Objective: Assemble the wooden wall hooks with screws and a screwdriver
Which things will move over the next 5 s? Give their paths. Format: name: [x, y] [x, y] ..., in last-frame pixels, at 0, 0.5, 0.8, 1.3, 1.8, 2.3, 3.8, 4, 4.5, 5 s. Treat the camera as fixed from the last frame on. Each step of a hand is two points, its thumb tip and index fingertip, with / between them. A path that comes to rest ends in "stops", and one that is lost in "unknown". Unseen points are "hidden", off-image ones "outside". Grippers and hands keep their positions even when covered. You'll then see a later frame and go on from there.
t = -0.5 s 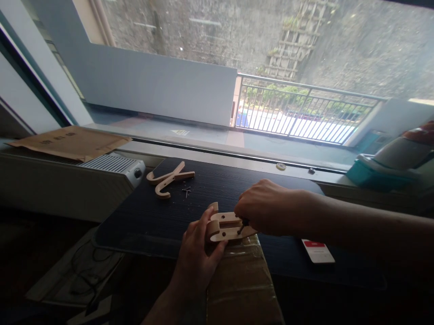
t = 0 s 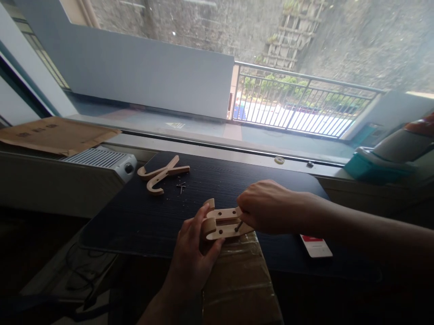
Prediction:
black-handled screwdriver: [241, 222] [242, 221] [242, 222] [242, 221] [239, 221] [240, 220] [244, 214] [244, 214] [247, 216] [251, 215]
wooden wall hook: [228, 231] [228, 231] [229, 231] [229, 232] [229, 233] [228, 235] [227, 239] [226, 239] [231, 232] [237, 226]
left hand: [216, 237]/[208, 206] [216, 236]/[208, 206] [217, 236]/[208, 205] [217, 237]/[208, 207] [218, 240]/[211, 204] [215, 246]/[213, 207] [209, 247]/[214, 207] [209, 246]/[214, 207] [216, 237]/[210, 204] [225, 230]/[217, 199]

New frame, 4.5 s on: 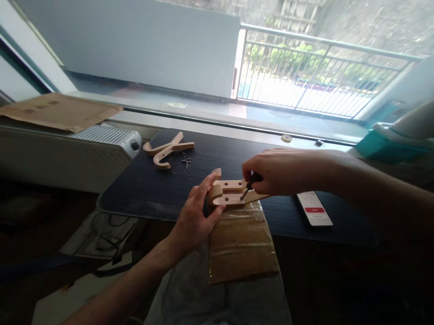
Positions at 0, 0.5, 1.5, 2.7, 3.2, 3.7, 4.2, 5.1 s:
black-handled screwdriver: [250, 184] [255, 182] [259, 180] [254, 185] [253, 182] [255, 182] [256, 180] [261, 181]
left hand: [220, 204]/[214, 173] [228, 198]/[221, 170] [232, 196]/[218, 170] [230, 200]/[219, 171] [228, 200]/[219, 172] [227, 201]/[220, 171] [230, 204]/[221, 172] [230, 203]/[221, 173]
right hand: [256, 184]/[253, 186] [266, 179]/[262, 185] [262, 174]/[262, 180] [259, 180]/[259, 183] [261, 181]/[256, 186] [263, 180]/[260, 187] [259, 180]/[258, 185] [262, 182]/[264, 185]

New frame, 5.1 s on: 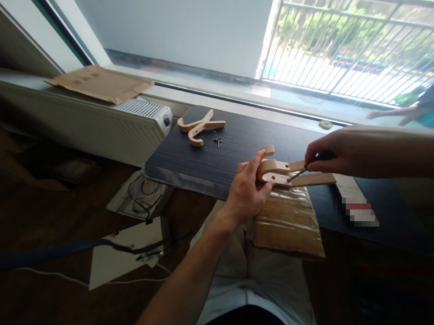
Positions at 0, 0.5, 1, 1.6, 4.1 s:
right hand: [311, 164]/[311, 169] [308, 168]/[304, 171] [305, 164]/[304, 164] [303, 169]/[299, 167] unknown

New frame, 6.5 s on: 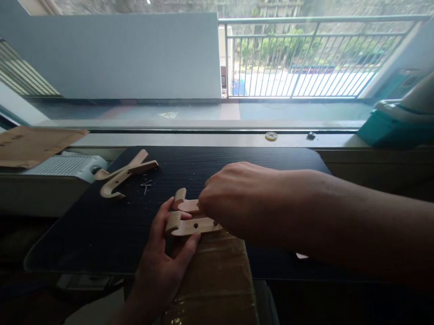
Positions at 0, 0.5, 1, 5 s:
black-handled screwdriver: hidden [212, 217] [207, 223] [328, 217]
right hand: [230, 226]/[216, 236] [221, 225]/[217, 225] [211, 216]/[218, 222] [339, 219]/[327, 214]

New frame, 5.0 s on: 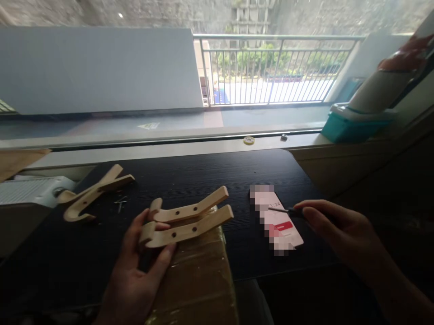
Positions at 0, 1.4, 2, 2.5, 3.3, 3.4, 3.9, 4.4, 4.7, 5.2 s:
black-handled screwdriver: [293, 212] [173, 237] [183, 229] [181, 230] [177, 232] [181, 226] [228, 206] [230, 211] [228, 211] [228, 215]
wooden wall hook: [184, 232] [181, 237] [181, 236] [180, 237] [181, 238] [182, 235] [174, 241] [178, 239] [178, 237] [178, 241]
left hand: [171, 240]/[146, 213] [168, 245]/[149, 214] [168, 245]/[149, 213] [167, 246]/[149, 213] [168, 246]/[148, 214] [169, 246]/[148, 214] [173, 250]/[138, 215] [176, 252]/[132, 215] [176, 251]/[138, 214] [168, 259]/[138, 221]
right hand: [300, 212]/[294, 209] [174, 234]/[186, 240] [184, 224]/[191, 223] [187, 227]/[189, 231] [187, 228]/[188, 235] [186, 222]/[192, 227] [217, 216]/[226, 206] [220, 218]/[222, 205] [220, 220]/[222, 205] [219, 224]/[221, 207]

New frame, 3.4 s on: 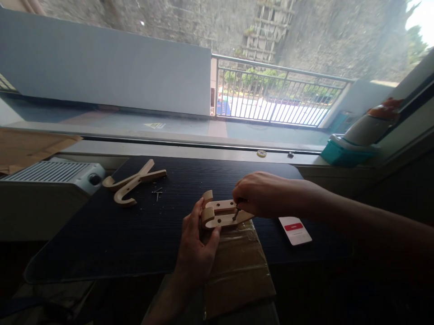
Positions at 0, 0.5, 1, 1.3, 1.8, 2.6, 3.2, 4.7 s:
black-handled screwdriver: [238, 209] [267, 199] [265, 205] [264, 204] [264, 207] [241, 213] [234, 215] [233, 213]
left hand: [216, 227]/[201, 200] [219, 230]/[196, 200] [221, 232]/[190, 199] [221, 232]/[193, 200] [216, 236]/[191, 206] [215, 229]/[196, 200] [215, 229]/[197, 201] [215, 228]/[200, 201]
right hand: [243, 206]/[245, 210] [262, 205]/[262, 200] [260, 208]/[256, 200] [260, 210]/[256, 201] [261, 212]/[256, 202] [249, 211]/[248, 217] [244, 209]/[244, 220] [240, 205]/[242, 213]

